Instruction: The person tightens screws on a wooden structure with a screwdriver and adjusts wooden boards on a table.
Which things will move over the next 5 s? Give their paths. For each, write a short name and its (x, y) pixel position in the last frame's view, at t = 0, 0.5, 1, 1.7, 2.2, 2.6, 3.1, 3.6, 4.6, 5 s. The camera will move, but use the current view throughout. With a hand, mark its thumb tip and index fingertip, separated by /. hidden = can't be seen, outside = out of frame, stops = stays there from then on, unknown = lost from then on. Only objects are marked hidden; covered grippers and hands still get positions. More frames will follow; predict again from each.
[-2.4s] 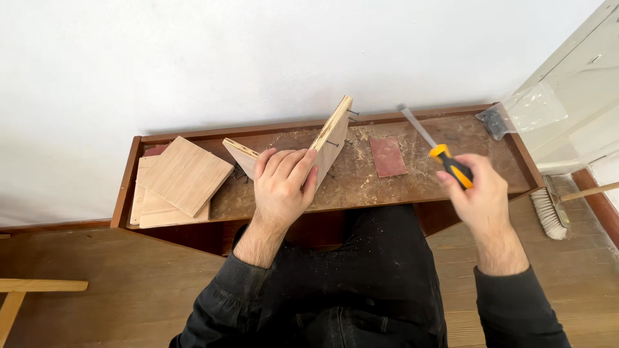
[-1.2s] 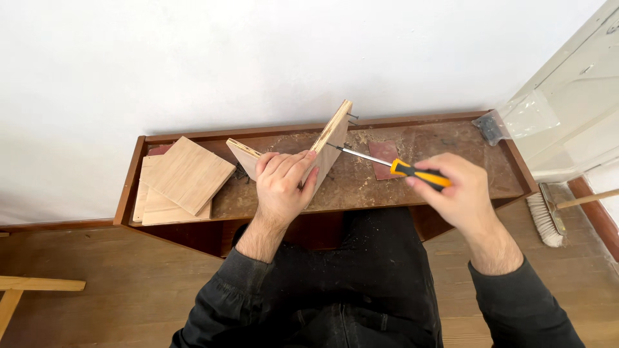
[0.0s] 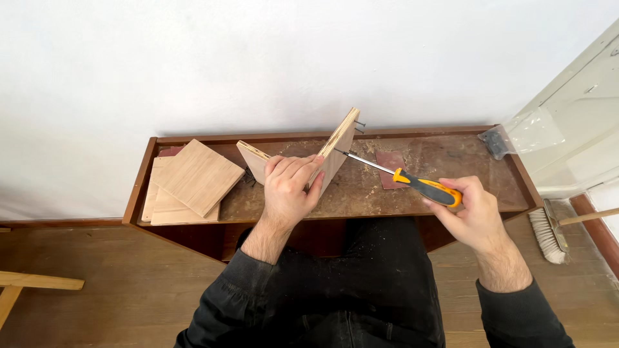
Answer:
right hand: (432, 203)/(449, 185) (431, 204)/(452, 187) (428, 202)/(445, 183) (437, 184)/(431, 190) (429, 187)/(431, 193) (427, 202)/(445, 182) (426, 195)/(444, 173) (435, 187)/(442, 170) (432, 180)/(428, 193) (428, 203)/(441, 181)

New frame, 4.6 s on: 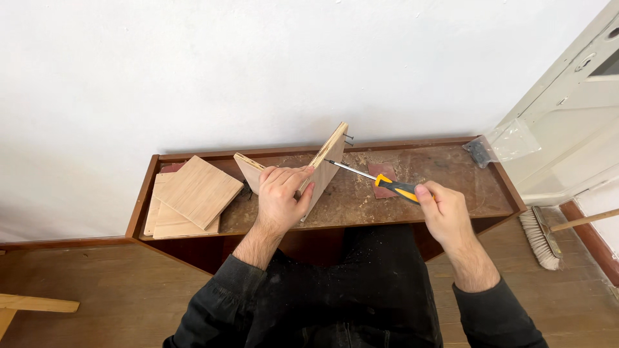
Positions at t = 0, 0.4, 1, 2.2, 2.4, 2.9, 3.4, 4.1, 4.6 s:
yellow and black screwdriver: (383, 181) (384, 183) (383, 181) (381, 180) (381, 180) (381, 176) (381, 179) (382, 164) (383, 157)
right hand: (419, 188)/(417, 200) (417, 210)/(428, 189) (412, 204)/(426, 185) (412, 186)/(412, 188) (410, 208)/(424, 183) (405, 202)/(421, 178) (411, 188)/(410, 186) (412, 174)/(421, 162) (417, 161)/(411, 147)

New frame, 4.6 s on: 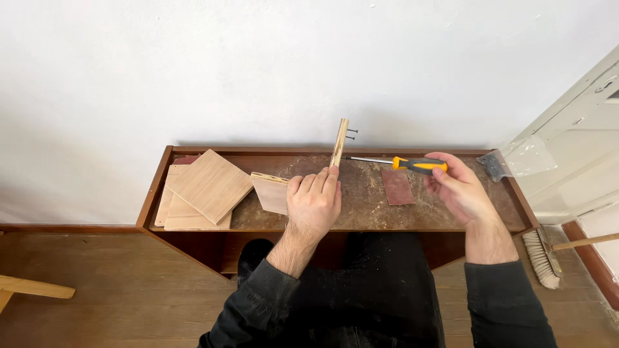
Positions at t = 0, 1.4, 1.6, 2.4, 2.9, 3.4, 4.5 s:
yellow and black screwdriver: (399, 162) (409, 145) (407, 144) (399, 134) (397, 128) (395, 129) (391, 128)
right hand: (434, 169)/(429, 155) (432, 153)/(439, 140) (443, 138)/(434, 139) (429, 122)/(424, 147) (427, 120)/(423, 126) (422, 126)/(419, 127) (421, 112)/(413, 128)

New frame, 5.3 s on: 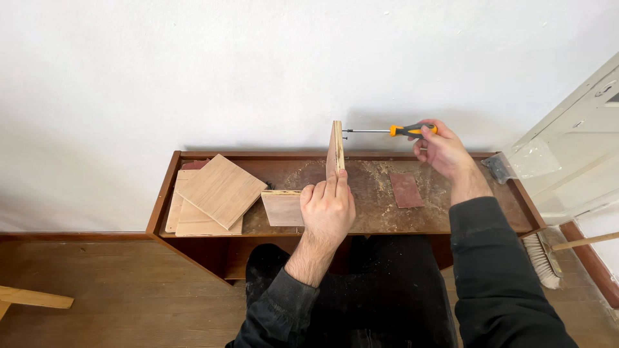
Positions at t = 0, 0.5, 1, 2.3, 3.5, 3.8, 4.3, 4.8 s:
yellow and black screwdriver: (396, 130) (396, 129) (395, 132) (392, 133) (416, 184) stops
L-shaped plywood assembly: (330, 179) (329, 178) (329, 178) (327, 179) (326, 191) (326, 191) (332, 189) (333, 189)
left hand: (344, 186)/(343, 172) (344, 187)/(343, 172) (344, 187)/(342, 172) (342, 187)/(340, 173) (317, 218)/(308, 195) (217, 187)/(191, 179) (294, 201)/(288, 189) (321, 208)/(317, 198)
right hand: (422, 128)/(418, 124) (421, 126)/(418, 124) (423, 122)/(418, 129) (414, 137)/(417, 126) (434, 195)/(440, 177) (433, 204)/(433, 184) (348, 203)/(346, 181) (344, 230)/(348, 220)

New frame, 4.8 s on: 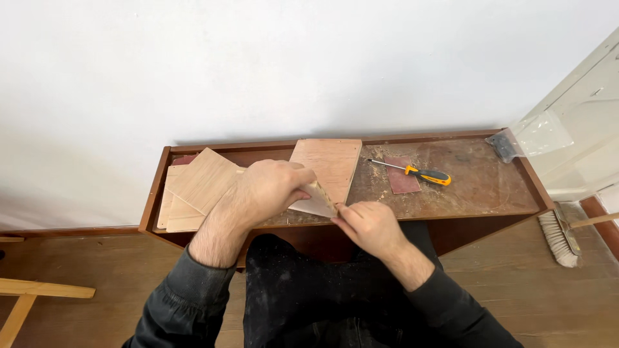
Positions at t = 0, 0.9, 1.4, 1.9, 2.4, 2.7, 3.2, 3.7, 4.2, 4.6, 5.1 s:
L-shaped plywood assembly: (319, 178) (296, 182) (297, 182) (296, 181) (296, 181) (296, 181) (296, 181) (296, 181) (296, 181) (298, 182) (310, 187)
square plywood board: (207, 180) (207, 180) (207, 180) (211, 184) (209, 182) (180, 172) (288, 200) (345, 199) (376, 168) (422, 189) (407, 183)
left hand: (306, 198)/(302, 189) (261, 187)/(256, 189) (266, 183)/(268, 181) (213, 200)/(173, 175) (192, 182)/(174, 172) (156, 162)/(138, 156) (274, 164)/(266, 146) (284, 167)/(289, 166) (245, 168)/(263, 158) (257, 189)/(262, 171) (298, 222)/(292, 202)
right hand: (335, 219)/(338, 209) (351, 189)/(355, 193) (352, 190)/(355, 194) (362, 187)/(364, 185) (371, 185)/(372, 181) (360, 185)/(360, 177) (319, 179)/(311, 161) (348, 178)/(326, 182) (407, 168)/(402, 158) (450, 193)/(444, 187) (432, 180)/(427, 177)

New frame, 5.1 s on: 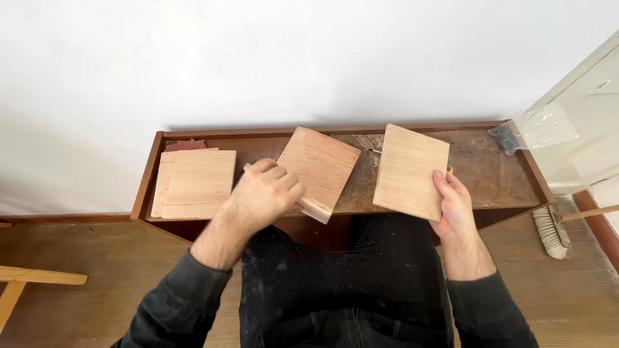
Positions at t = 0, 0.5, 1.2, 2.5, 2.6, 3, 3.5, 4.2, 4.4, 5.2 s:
L-shaped plywood assembly: (311, 176) (311, 174) (313, 176) (342, 189) (342, 188) (341, 187) (342, 188) (341, 189) (341, 189) (302, 184)
square plywood board: (412, 173) (388, 151) (400, 161) (406, 150) (408, 149) (407, 152) (407, 154) (405, 156) (405, 156) (452, 140)
left hand: (299, 211)/(293, 191) (339, 221)/(319, 189) (299, 179)/(285, 174) (306, 173)/(294, 163) (305, 173)/(293, 163) (305, 173)/(294, 161) (306, 173)/(294, 162) (306, 175)/(294, 164) (306, 175)/(294, 164) (273, 172)/(260, 160)
right hand: (437, 171)/(431, 168) (411, 141)/(407, 140) (427, 159)/(422, 156) (430, 138)/(422, 134) (431, 138)/(423, 135) (430, 140)/(422, 135) (430, 141)/(423, 135) (429, 143)/(423, 137) (428, 143)/(423, 136) (479, 135)/(471, 132)

